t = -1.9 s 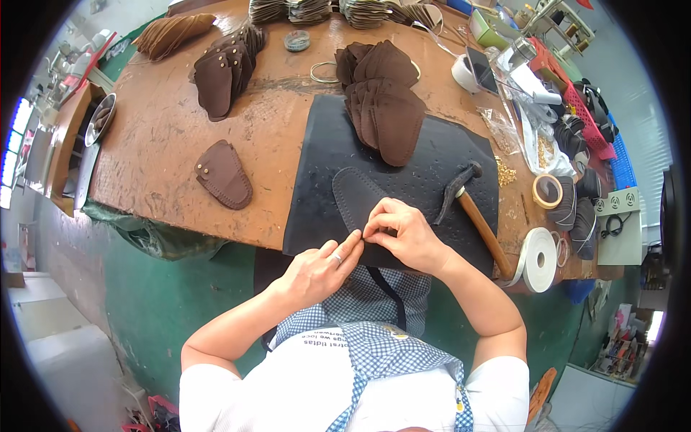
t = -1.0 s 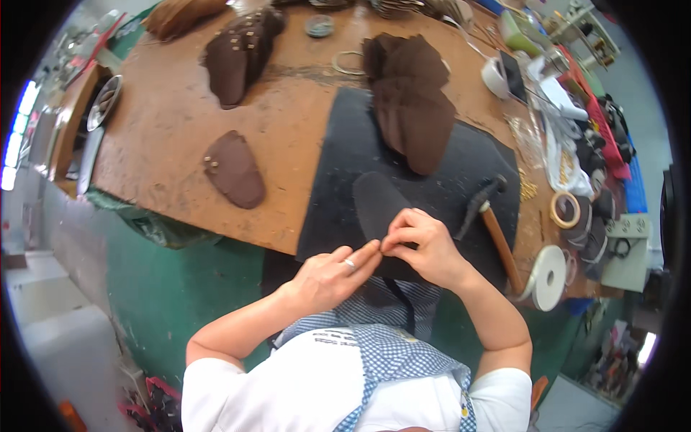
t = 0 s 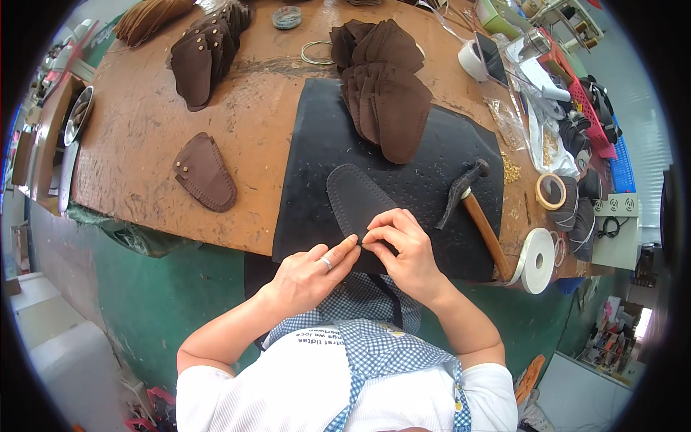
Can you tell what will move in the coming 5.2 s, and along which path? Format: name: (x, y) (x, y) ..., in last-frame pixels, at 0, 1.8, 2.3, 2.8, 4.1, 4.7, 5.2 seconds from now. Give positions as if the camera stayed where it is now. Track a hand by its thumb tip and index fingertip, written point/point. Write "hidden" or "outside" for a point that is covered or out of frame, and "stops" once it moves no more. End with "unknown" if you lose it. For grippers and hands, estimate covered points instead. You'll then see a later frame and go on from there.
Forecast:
wooden-handled hammer: (476, 214) (476, 214) (476, 214) (476, 214) (414, 237) (417, 236) (444, 218)
metal rivet punch: hidden (338, 241) (332, 252) hidden (309, 171) (321, 179) (338, 191)
brown leather piece: (357, 201) (365, 273) (365, 276) (350, 204) (350, 233) stops
left hand: (330, 271)/(356, 249) (349, 233)/(352, 222) (343, 268)/(339, 248) (330, 227)/(334, 220) (325, 188)/(320, 180) (335, 194)/(330, 186) (341, 201)/(336, 192)
right hand: (371, 244)/(371, 241) (382, 261)/(393, 247) (384, 254)/(393, 251) (451, 220)/(453, 221) (414, 246)/(415, 226) (415, 244)/(416, 224) (451, 233)/(457, 197)

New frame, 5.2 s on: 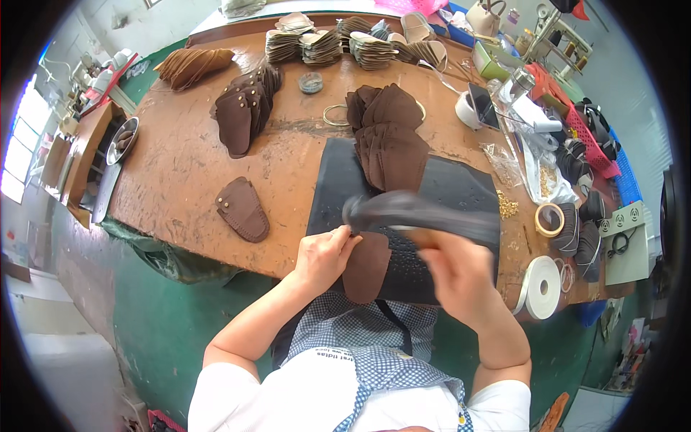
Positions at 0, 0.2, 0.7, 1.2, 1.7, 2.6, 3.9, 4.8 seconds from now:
wooden-handled hammer: (421, 231) (417, 219) (448, 238) (474, 262) stops
metal rivet punch: (352, 230) (353, 229) (329, 220) (333, 232) (239, 205) hidden (343, 245) (356, 256)
brown leather piece: (366, 266) (364, 265) (361, 263) (356, 263) (275, 226) (244, 211) stops
brown leather piece: (405, 161) (405, 161) (405, 161) (405, 161) (405, 161) (397, 169) (384, 268) (388, 283)
left hand: (354, 238)/(350, 231) (353, 236)/(348, 227) (340, 231)/(340, 224) (340, 250)/(332, 233) (256, 217)/(249, 204) (384, 156)/(372, 139) (361, 247)/(363, 246) (370, 257)/(372, 250)
right hand: (433, 248)/(435, 219) (423, 236)/(418, 221) (443, 248)/(448, 227) (502, 237)/(502, 235) (499, 212)/(503, 211) (506, 215)/(507, 215) (428, 250)/(424, 243) (380, 257)/(384, 247)

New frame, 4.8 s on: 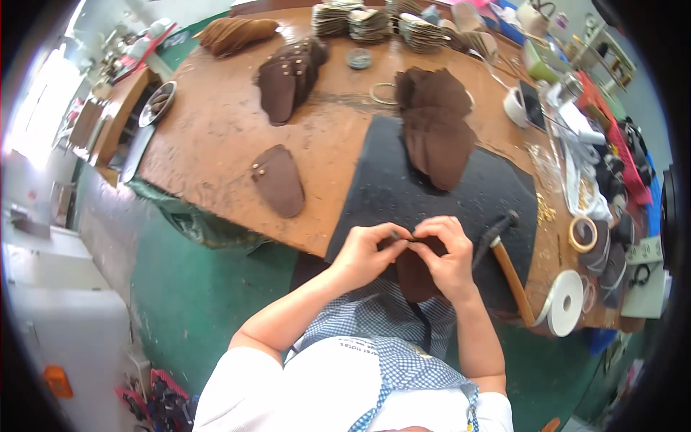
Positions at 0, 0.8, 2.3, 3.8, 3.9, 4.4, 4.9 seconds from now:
metal rivet punch: (389, 240) (381, 236) (371, 238) (368, 237) (367, 237) (372, 240) (371, 242)
brown leather piece: (419, 272) (414, 273) (408, 266) (402, 277) stops
left hand: (404, 242)/(406, 236) (401, 241)/(401, 241) (397, 242)/(396, 237) (395, 249)/(394, 242) (394, 249)/(393, 243) (395, 251)/(394, 246) (392, 255)/(391, 249)
right hand: (414, 244)/(420, 234) (411, 246)/(416, 230) (409, 245)/(411, 241) (404, 246)/(406, 241) (404, 246)/(406, 242) (402, 252)/(407, 246) (404, 254)/(406, 250)

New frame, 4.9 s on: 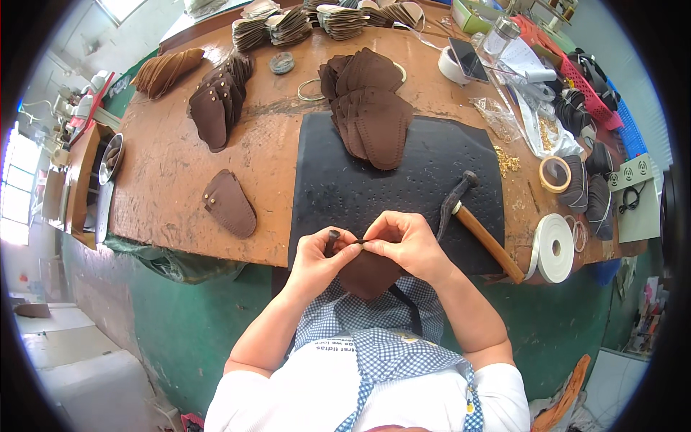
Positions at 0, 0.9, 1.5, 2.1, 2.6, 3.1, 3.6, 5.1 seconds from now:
metal rivet punch: (331, 240) (332, 239) (344, 227) (333, 236) (328, 239) (331, 243) (290, 221) hidden
brown leather piece: (369, 270) (373, 265) (380, 266) (381, 260) (376, 262) (373, 271) (361, 194) (361, 215)
left hand: (356, 248)/(354, 242) (355, 244)/(354, 242) (368, 240)/(363, 234) (360, 237)/(358, 237) (356, 245)/(353, 238) (353, 247)/(351, 245) (331, 195)/(327, 188) (345, 278)/(365, 254)
right hand: (366, 245)/(367, 239) (366, 243)/(368, 234) (382, 243)/(383, 235) (370, 242)/(373, 230) (366, 244)/(369, 232) (362, 247)/(366, 238) (476, 141)/(473, 141) (379, 239)/(376, 235)

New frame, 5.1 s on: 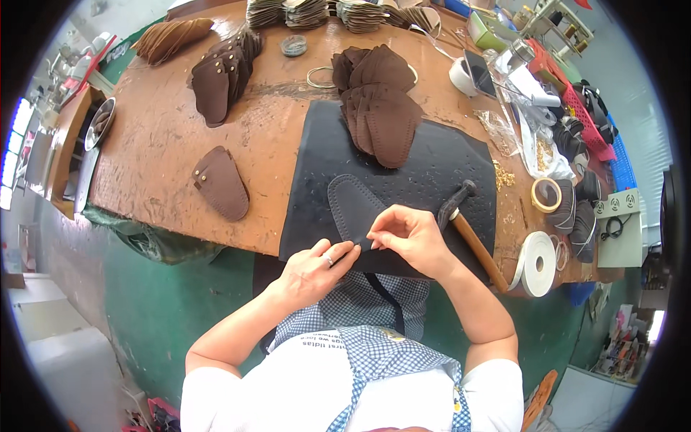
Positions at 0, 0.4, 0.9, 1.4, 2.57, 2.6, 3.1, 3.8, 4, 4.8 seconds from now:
wooden-handled hammer: (470, 237) (470, 237) (470, 237) (470, 237) (464, 229) (464, 228) (452, 225) (430, 229) (431, 229) (409, 169)
metal rivet punch: hidden hidden hidden hidden (297, 182) (296, 184) (322, 179) (328, 177) (331, 178) (346, 182)
brown leather piece: (356, 210) (355, 209) (348, 204) (334, 202) (363, 214) (363, 214) (363, 214) (367, 214) stops
left hand: (333, 272)/(357, 249) (334, 271)/(355, 250) (332, 271)/(355, 250) (325, 266)/(344, 246) (318, 187)/(313, 183) (317, 186)/(314, 181) (335, 187)/(333, 182) (341, 187)/(334, 182) (342, 188)/(336, 181) (350, 188)/(341, 186)
right hand: (375, 235)/(372, 231) (371, 240)/(367, 238) (362, 246)/(358, 240) (352, 246)/(349, 238) (463, 241)/(473, 229) (462, 240)/(472, 229) (447, 233)/(448, 224) (423, 233)/(427, 215) (423, 232)/(427, 214) (421, 191)/(416, 170)

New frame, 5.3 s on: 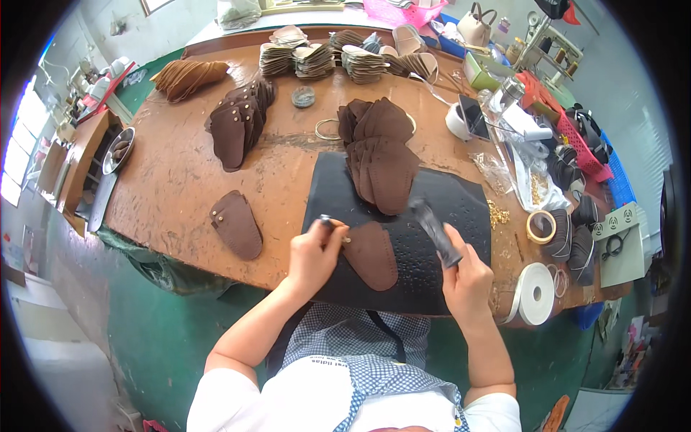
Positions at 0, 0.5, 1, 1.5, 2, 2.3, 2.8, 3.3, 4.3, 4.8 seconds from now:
wooden-handled hammer: (444, 244) (464, 272) stops
metal rivet punch: (326, 221) (337, 233) (275, 221) (308, 224) (350, 229) (344, 264) (351, 275) (353, 286) (345, 266) (346, 269)
brown leather piece: (370, 255) (370, 254) (314, 241) (260, 220) stops
brown leather piece: (392, 177) (392, 177) (392, 177) (398, 178) (395, 247) (382, 282) (380, 299) stops
left hand: (339, 229)/(339, 227) (344, 242)/(334, 228) (286, 229)/(279, 232) (379, 167)/(374, 151) (370, 234)/(365, 227) (364, 272)/(367, 268) (367, 279)/(370, 272) (367, 287)/(369, 282) (367, 271)/(364, 277) (368, 277)/(362, 283)
right hand: (439, 254)/(446, 227) (507, 239)/(508, 236) (503, 233)/(506, 232) (460, 254)/(462, 247) (427, 274)/(431, 268) (389, 281)/(392, 274) (380, 281)/(383, 274) (381, 288)/(382, 278) (372, 284)/(373, 262) (375, 283)/(374, 261)

